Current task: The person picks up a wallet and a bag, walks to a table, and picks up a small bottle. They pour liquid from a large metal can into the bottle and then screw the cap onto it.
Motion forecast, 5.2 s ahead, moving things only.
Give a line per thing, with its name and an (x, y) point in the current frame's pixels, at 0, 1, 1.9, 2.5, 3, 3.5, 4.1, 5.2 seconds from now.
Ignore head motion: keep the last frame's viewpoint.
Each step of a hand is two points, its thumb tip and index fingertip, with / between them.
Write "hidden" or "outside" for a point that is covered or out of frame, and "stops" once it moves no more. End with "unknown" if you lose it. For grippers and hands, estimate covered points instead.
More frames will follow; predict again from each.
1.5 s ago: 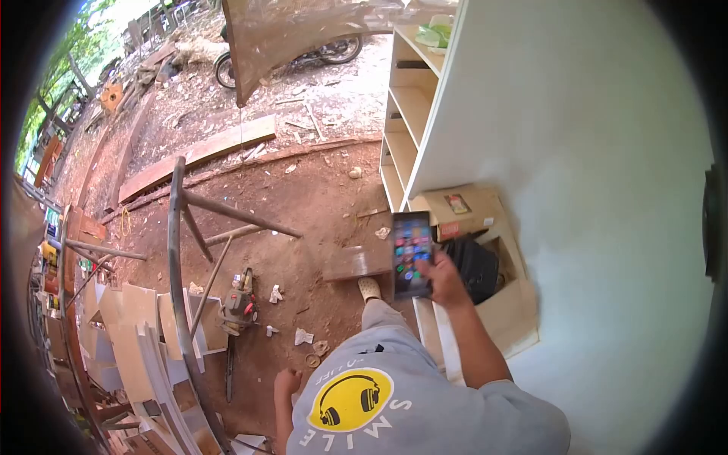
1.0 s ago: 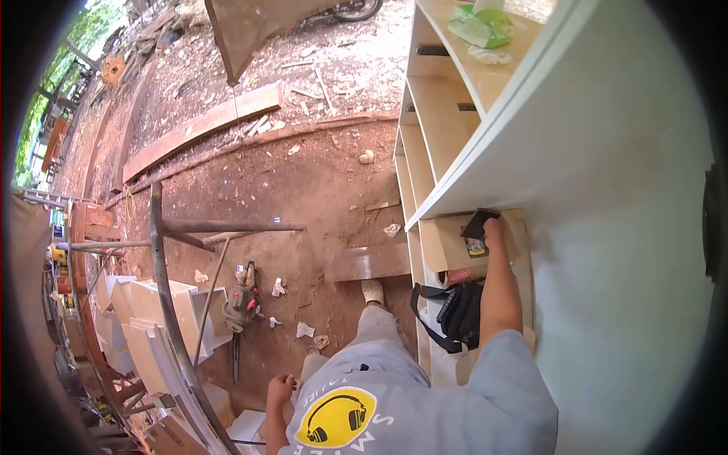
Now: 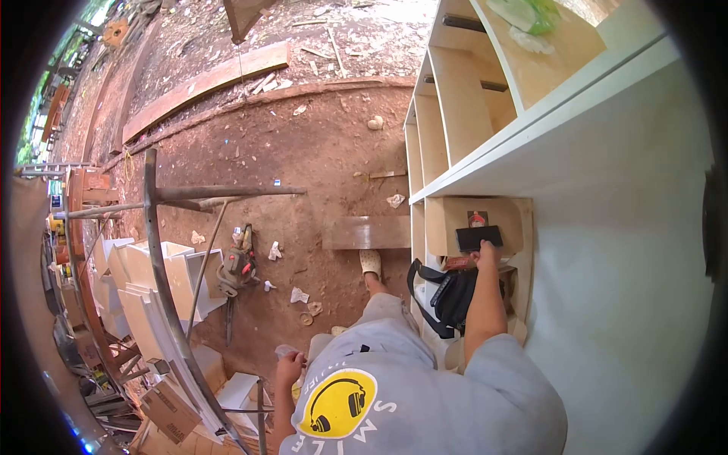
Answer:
black smartphone: (479, 238) (465, 252) hidden hidden hidden hidden hidden hidden
left hand: (301, 354)/(302, 356) (312, 384)/(314, 383) (350, 448)/(353, 445) (368, 452)/(368, 449) outside outside outside (168, 430)/(171, 431)
right hand: (482, 238)/(482, 242) (373, 278)/(380, 284) (273, 399)/(276, 394) outside outside outside (195, 448)/(198, 447) (130, 410)/(132, 409)

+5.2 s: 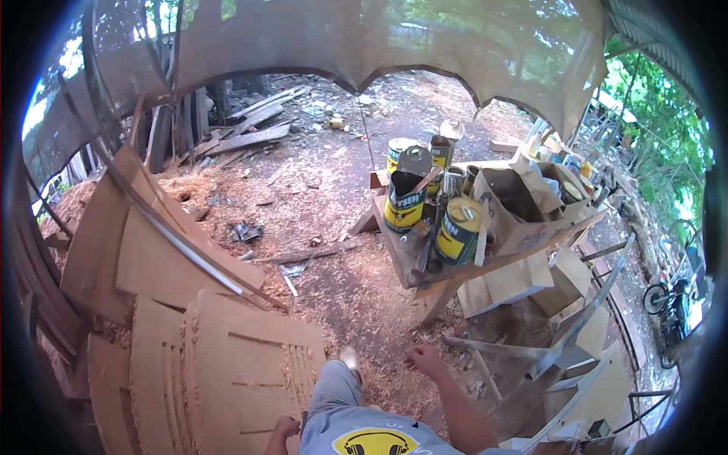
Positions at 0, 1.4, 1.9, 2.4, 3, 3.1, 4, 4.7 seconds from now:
small clear plastic bottle with orange-yellow label: (417, 247) (417, 247) (397, 256) (377, 265) (364, 271) (368, 267) (368, 294) hidden
small black bottle cap: hidden hidden hidden (392, 252) (376, 259) (375, 253) hidden hidden
left hand: (300, 422)/(300, 429) (370, 183)/(368, 188) (369, 190)/(367, 195) (364, 224)/(376, 235) (357, 231)/(374, 237) (356, 232)/(374, 239) (326, 219)/(325, 216) (338, 209)/(334, 209)
right hand: (409, 350)/(407, 356) (433, 185)/(438, 193) (400, 236)/(407, 244) (368, 249)/(369, 256) (379, 250)/(376, 258) (376, 244)/(377, 251) (398, 298)/(392, 283) (326, 300)/(325, 301)

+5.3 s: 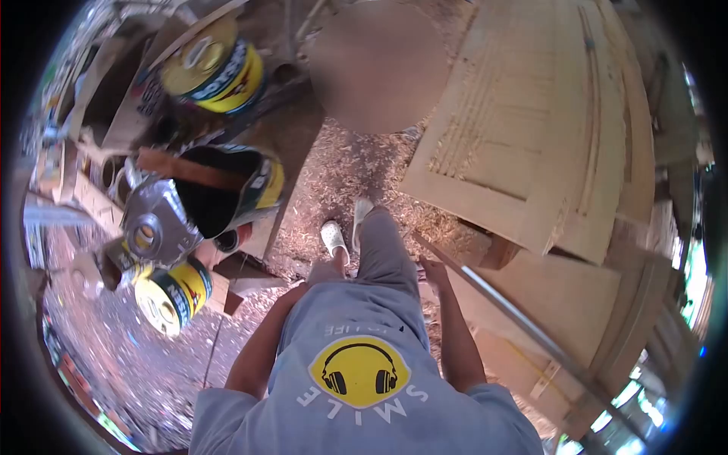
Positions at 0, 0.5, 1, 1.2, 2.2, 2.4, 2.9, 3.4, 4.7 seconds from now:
small clear plastic bottle with orange-yellow label: hidden (403, 242) (400, 236) (392, 234) (386, 253) (379, 209) (370, 147) (360, 82) (316, 199)
small black bottle cap: hidden hidden hidden hidden (412, 231) (414, 185) (363, 26) (382, 39) hidden
left hand: (316, 288)/(310, 289) (332, 299)/(319, 288) (321, 245)/(298, 231) (320, 240)/(300, 226) (385, 259)/(391, 227) (359, 235)/(352, 208) (327, 267)/(318, 273) (313, 244)/(313, 248) (318, 211)/(298, 199)
right hand: (420, 255)/(414, 263) (400, 310)/(401, 317) (390, 247)/(393, 246) (379, 244)/(383, 242) (396, 235)/(405, 235) (400, 190)/(408, 183) (358, 29)/(368, 24) (371, 42)/(371, 39) (318, 163)/(336, 169)

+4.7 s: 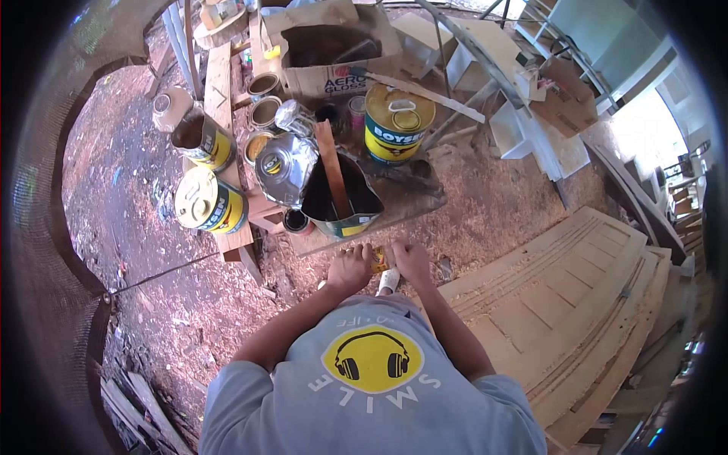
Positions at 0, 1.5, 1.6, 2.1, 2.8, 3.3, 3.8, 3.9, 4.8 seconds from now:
small clear plastic bottle with orange-yellow label: (374, 259) (369, 263) (371, 264) (360, 265) (360, 262) (259, 350) (195, 400) (187, 417) (239, 353)
small black bottle cap: hidden (387, 257) (385, 257) (378, 257) (402, 221) (404, 201) hidden hidden hidden
left hand: (368, 267)/(365, 249) (370, 284)/(369, 265) (375, 281)/(369, 260) (368, 289)/(371, 271) (371, 284)/(368, 268) (269, 411)/(268, 416) (199, 391)/(201, 399) (190, 405)/(188, 414) (222, 355)/(228, 349)
right hand: (396, 241)/(400, 254) (381, 264)/(383, 254) (381, 261)/(384, 255) (389, 263)/(380, 257) (407, 230)/(404, 214) (409, 206)/(405, 194) (405, 199)/(403, 193) (402, 200)/(402, 194) (258, 350)/(239, 327)

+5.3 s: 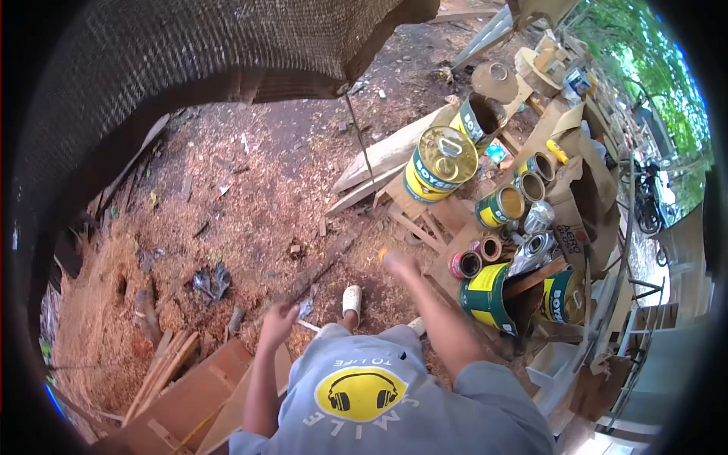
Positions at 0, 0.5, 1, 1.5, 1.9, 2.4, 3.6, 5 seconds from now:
small clear plastic bottle with orange-yellow label: (387, 257) (403, 155) (387, 202) (363, 256) (316, 303) (303, 305) (357, 259) (327, 296)
left hand: (295, 312)/(289, 311) (286, 325)/(277, 325) (279, 340)/(277, 346) (282, 316)/(283, 323) (284, 320)/(285, 326) (280, 360)/(277, 365) (272, 345)/(275, 350) (276, 356)/(278, 360)
right hand: (389, 255)/(399, 249) (393, 190)/(422, 168) (380, 224)/(397, 214) (358, 279)/(372, 270) (337, 294)/(332, 286) (317, 299)/(310, 288) (369, 269)/(375, 261) (340, 278)/(333, 276)

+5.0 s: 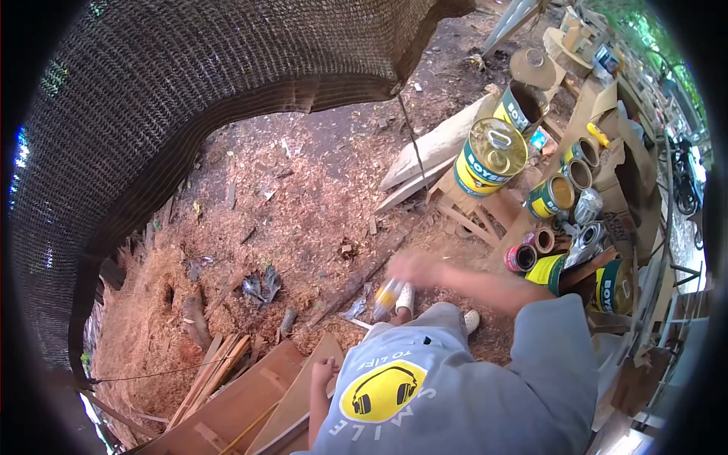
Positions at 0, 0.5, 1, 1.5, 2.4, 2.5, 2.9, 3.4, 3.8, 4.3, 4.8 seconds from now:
small clear plastic bottle with orange-yellow label: (387, 297) (376, 307) (372, 304) (363, 317) (366, 287) (350, 304) (388, 262) (432, 242) (387, 294) (448, 293) (475, 224)
left hand: (333, 357)/(334, 362) (336, 357)/(336, 362) (337, 357)/(336, 362) (338, 348)/(337, 352) (345, 355)/(340, 360) (343, 357)/(340, 362) (346, 354)/(346, 363) (335, 334)/(338, 339) (371, 304)/(369, 289) (427, 310)/(423, 283) (388, 342)/(384, 347)
right hand: (399, 278)/(393, 276) (395, 287)/(380, 280) (396, 284)/(387, 276) (381, 299)/(367, 294) (390, 290)/(383, 271) (379, 297)/(363, 282) (400, 278)/(405, 265) (432, 252)/(443, 240) (396, 304)/(402, 282) (450, 301)/(461, 276) (481, 239)/(489, 214)

